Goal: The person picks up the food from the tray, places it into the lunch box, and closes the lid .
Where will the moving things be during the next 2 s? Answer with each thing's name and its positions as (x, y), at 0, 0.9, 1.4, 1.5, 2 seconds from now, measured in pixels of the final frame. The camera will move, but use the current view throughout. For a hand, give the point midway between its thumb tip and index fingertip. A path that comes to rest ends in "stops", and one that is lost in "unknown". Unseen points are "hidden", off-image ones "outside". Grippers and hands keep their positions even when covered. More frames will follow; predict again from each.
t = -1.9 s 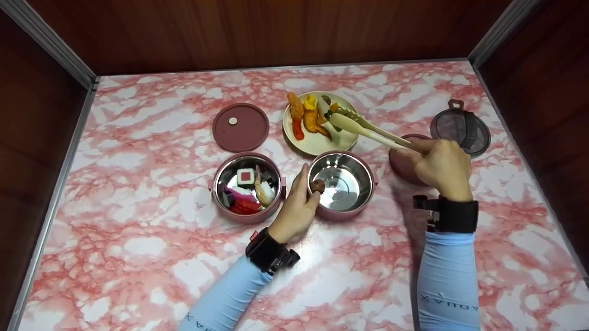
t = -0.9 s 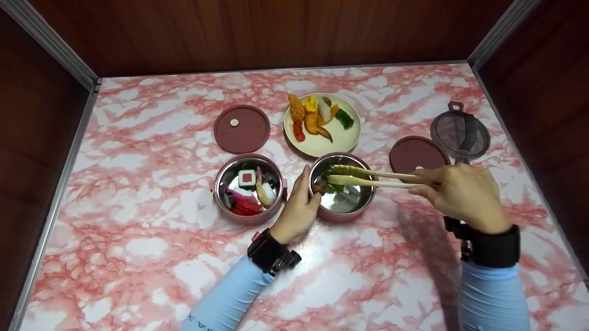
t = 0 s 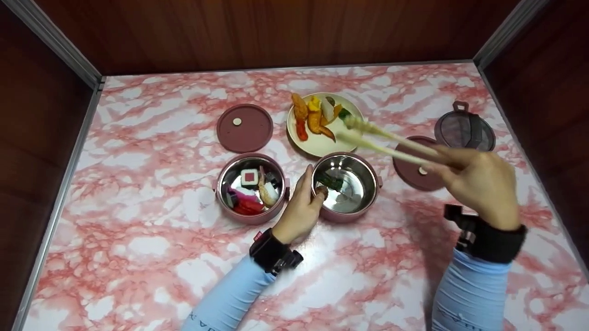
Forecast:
cream serving tongs: (392, 145) (358, 118) (333, 94) (334, 93) (324, 97)
right hand: (430, 155) (387, 123) (358, 92) (358, 93) (351, 92)

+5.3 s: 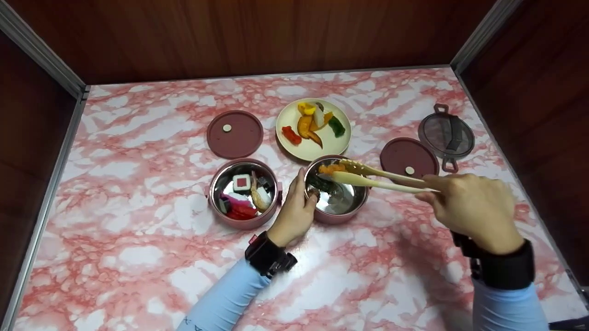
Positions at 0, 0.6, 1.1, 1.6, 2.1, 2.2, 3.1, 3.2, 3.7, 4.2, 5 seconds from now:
cream serving tongs: (388, 180) (387, 180) (397, 128) (363, 133) (350, 134) (350, 134) (364, 139) (367, 140) (386, 145) (398, 171) (384, 189)
white dumpling: (318, 117) (318, 117) (318, 117) (318, 117) (318, 117) (321, 116) (324, 116) (326, 112) (345, 120) (335, 158) (329, 201)
right hand: (423, 185) (418, 180) (430, 143) (384, 145) (371, 149) (371, 150) (387, 151) (391, 151) (412, 158) (437, 178) (420, 182)

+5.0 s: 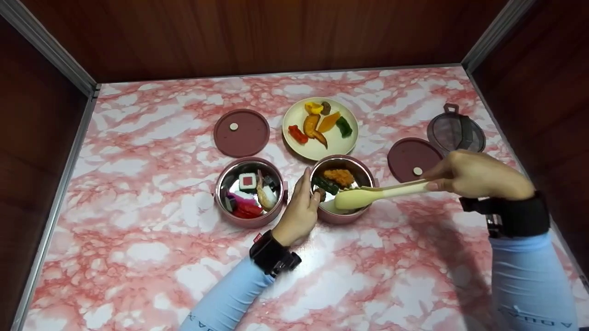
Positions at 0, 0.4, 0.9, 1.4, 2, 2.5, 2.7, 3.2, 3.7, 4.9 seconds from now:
cream serving tongs: (391, 190) (388, 190) (406, 158) (387, 129) (363, 128) (354, 115) (351, 109) (349, 111) (363, 134) (388, 158)
yellow food piece: (314, 108) (314, 108) (314, 108) (314, 108) (314, 108) (314, 108) (314, 108) (312, 107) (318, 115) (328, 142)
right hand: (428, 183) (422, 183) (443, 158) (417, 142) (394, 138) (384, 115) (381, 108) (383, 113) (393, 142) (422, 163)

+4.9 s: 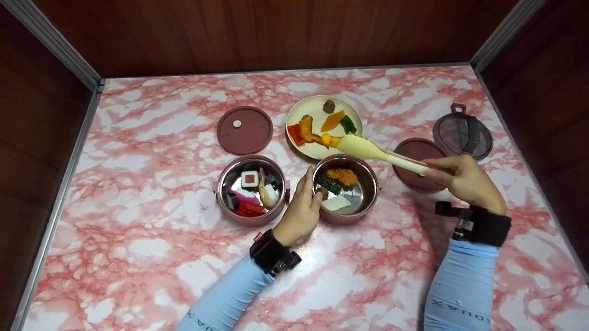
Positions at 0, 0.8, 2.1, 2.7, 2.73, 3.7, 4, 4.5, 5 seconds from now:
cream serving tongs: (392, 158) (407, 175) (396, 171) (387, 134) (387, 131) (356, 146) (355, 146) (366, 143) (361, 137)
yellow food piece: (331, 141) (340, 178) (348, 209) stops
right hand: (427, 164) (447, 170) (438, 157) (424, 142) (423, 141) (385, 149) (383, 150) (396, 146) (389, 145)

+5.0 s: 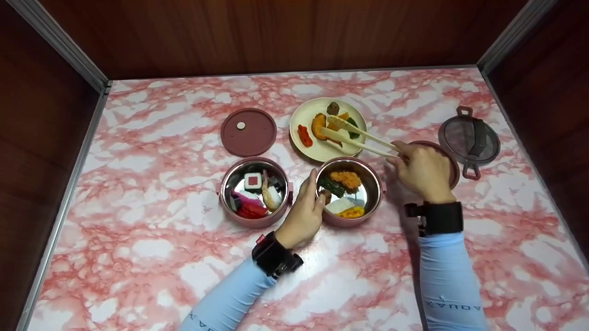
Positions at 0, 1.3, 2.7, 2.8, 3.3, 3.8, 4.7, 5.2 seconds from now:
cream serving tongs: (364, 140) (363, 146) (330, 118) (330, 116) (341, 112) (350, 109) (409, 162) (395, 177)
chicken wing: (320, 129) (320, 129) (313, 130) (313, 124) (316, 119) (319, 117) (347, 168) (339, 183)
right hand: (394, 148) (392, 151) (359, 114) (360, 104) (367, 99) (387, 100) (453, 156) (435, 176)

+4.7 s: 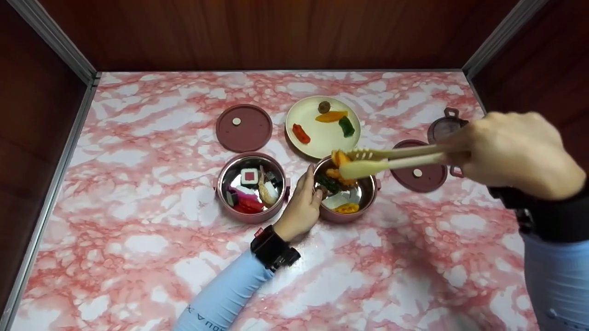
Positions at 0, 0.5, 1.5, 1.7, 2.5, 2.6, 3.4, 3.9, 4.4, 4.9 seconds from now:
cream serving tongs: (405, 158) (391, 172) (395, 147) (395, 133) (382, 140) (381, 140) (381, 141) (378, 143) (382, 144) (402, 157)
chicken wing: (343, 164) (336, 179) (335, 185) stops
right hand: (447, 152) (430, 171) (430, 149) (432, 143) (409, 151) (408, 151) (411, 156) (404, 156) (412, 162) (432, 167)

